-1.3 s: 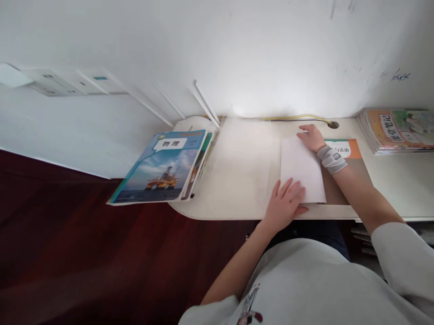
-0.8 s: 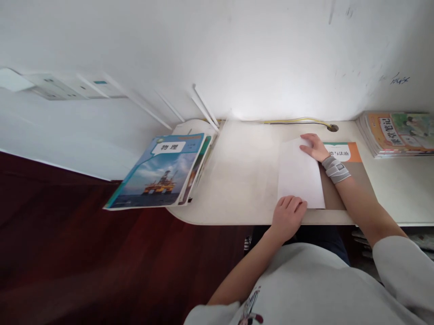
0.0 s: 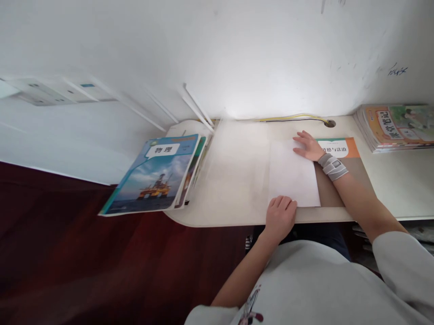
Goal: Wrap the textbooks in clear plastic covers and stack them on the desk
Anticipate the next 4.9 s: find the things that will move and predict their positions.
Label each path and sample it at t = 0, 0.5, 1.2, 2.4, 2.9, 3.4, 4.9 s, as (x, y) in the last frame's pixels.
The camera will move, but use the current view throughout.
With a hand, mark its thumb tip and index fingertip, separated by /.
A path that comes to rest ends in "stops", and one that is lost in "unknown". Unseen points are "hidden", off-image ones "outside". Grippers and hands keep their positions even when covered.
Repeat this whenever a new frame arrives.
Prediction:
green illustrated textbook: (316, 173) (315, 173) (314, 173) (314, 174) (340, 169) (341, 174) (322, 179)
clear plastic book cover: (294, 173) (294, 173) (293, 173) (292, 174) (331, 163) (345, 173) (322, 179)
left hand: (292, 205)/(294, 207) (309, 204)/(318, 194) (300, 204)/(308, 194) (254, 181)/(254, 184) (301, 141)/(310, 138) (358, 169)/(345, 150) (287, 159)/(287, 157)

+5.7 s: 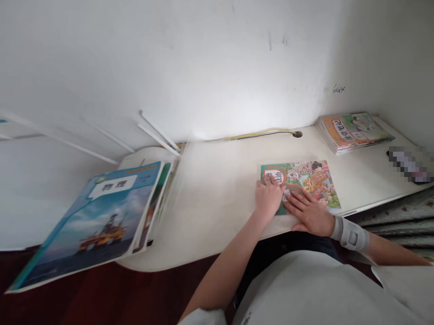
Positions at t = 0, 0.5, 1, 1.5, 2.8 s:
green illustrated textbook: (298, 187) (299, 184) (295, 179) stops
clear plastic book cover: (298, 187) (299, 184) (295, 179) stops
left hand: (283, 186)/(271, 175) (297, 185)/(292, 170) (292, 168)/(289, 158) (266, 163)/(259, 158) (266, 158)/(263, 155)
right hand: (293, 225)/(283, 202) (319, 171)/(320, 159) (291, 161)/(290, 158) (311, 160)/(312, 152) (288, 155)/(288, 155)

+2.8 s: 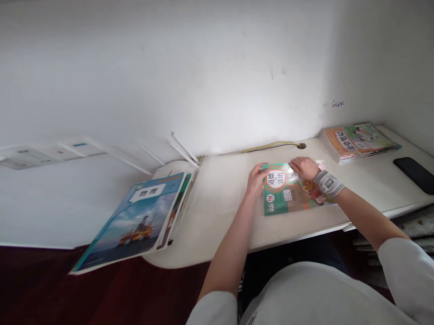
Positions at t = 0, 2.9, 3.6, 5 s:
green illustrated textbook: (297, 187) (358, 138) stops
clear plastic book cover: (297, 187) (358, 138) stops
left hand: (270, 169)/(267, 166) (290, 187)/(287, 180) (261, 196)/(256, 185) (251, 180)/(265, 165)

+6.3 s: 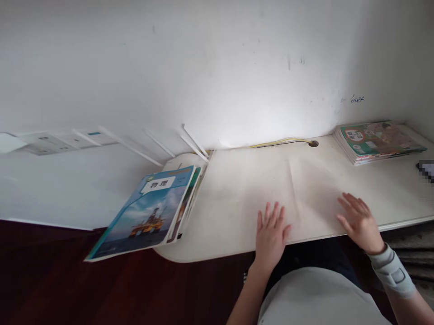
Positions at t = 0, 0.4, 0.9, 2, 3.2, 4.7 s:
blue physics textbook: (146, 212) (146, 212) (146, 212) (127, 222) (266, 200) (285, 197)
clear plastic book cover: (294, 190) (294, 190) (295, 187) (299, 196) (305, 189) (322, 185)
left hand: (285, 225)/(281, 208) (298, 231)/(291, 211) (298, 230)/(291, 209) (172, 205)/(174, 202) (247, 199)/(244, 190) (324, 211)/(326, 201)
right hand: (338, 216)/(339, 199) (349, 200)/(340, 191) (331, 210)/(330, 196) (333, 215)/(330, 199) (329, 211)/(329, 199) (346, 203)/(342, 194)

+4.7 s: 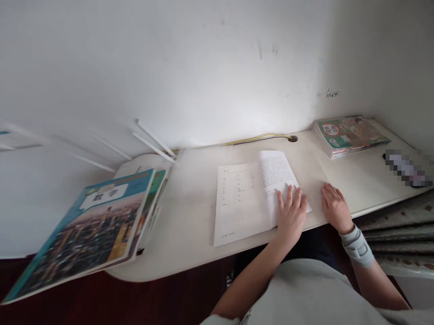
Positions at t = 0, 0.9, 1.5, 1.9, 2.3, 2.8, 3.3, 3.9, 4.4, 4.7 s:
blue physics textbook: (263, 197) (270, 192) (271, 193) (270, 192) (272, 193) (273, 192) (273, 192) (275, 191) (278, 191) (279, 191)
left hand: (304, 207)/(306, 197) (315, 205)/(315, 194) (315, 205)/(314, 196) (293, 216)/(299, 202) (294, 216)/(303, 205) (289, 214)/(298, 199) (289, 216)/(301, 204) (290, 216)/(301, 206) (296, 216)/(306, 207) (295, 215)/(307, 204)

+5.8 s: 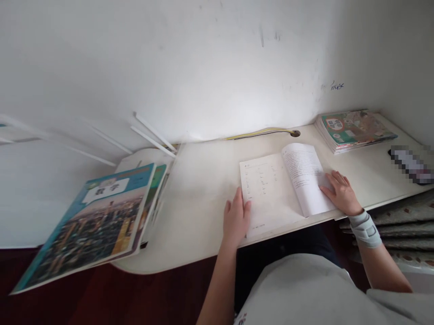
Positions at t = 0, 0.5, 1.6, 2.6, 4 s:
clear plastic book cover: (317, 176) (327, 173) stops
left hand: (246, 201)/(237, 187) (241, 204)/(242, 192) (244, 204)/(243, 194) (243, 208)/(247, 196) (254, 185)/(258, 183)
right hand: (323, 187)/(327, 175) (292, 183)/(288, 177) (299, 199)/(294, 188) (295, 181)/(289, 171) (293, 183)/(290, 172)

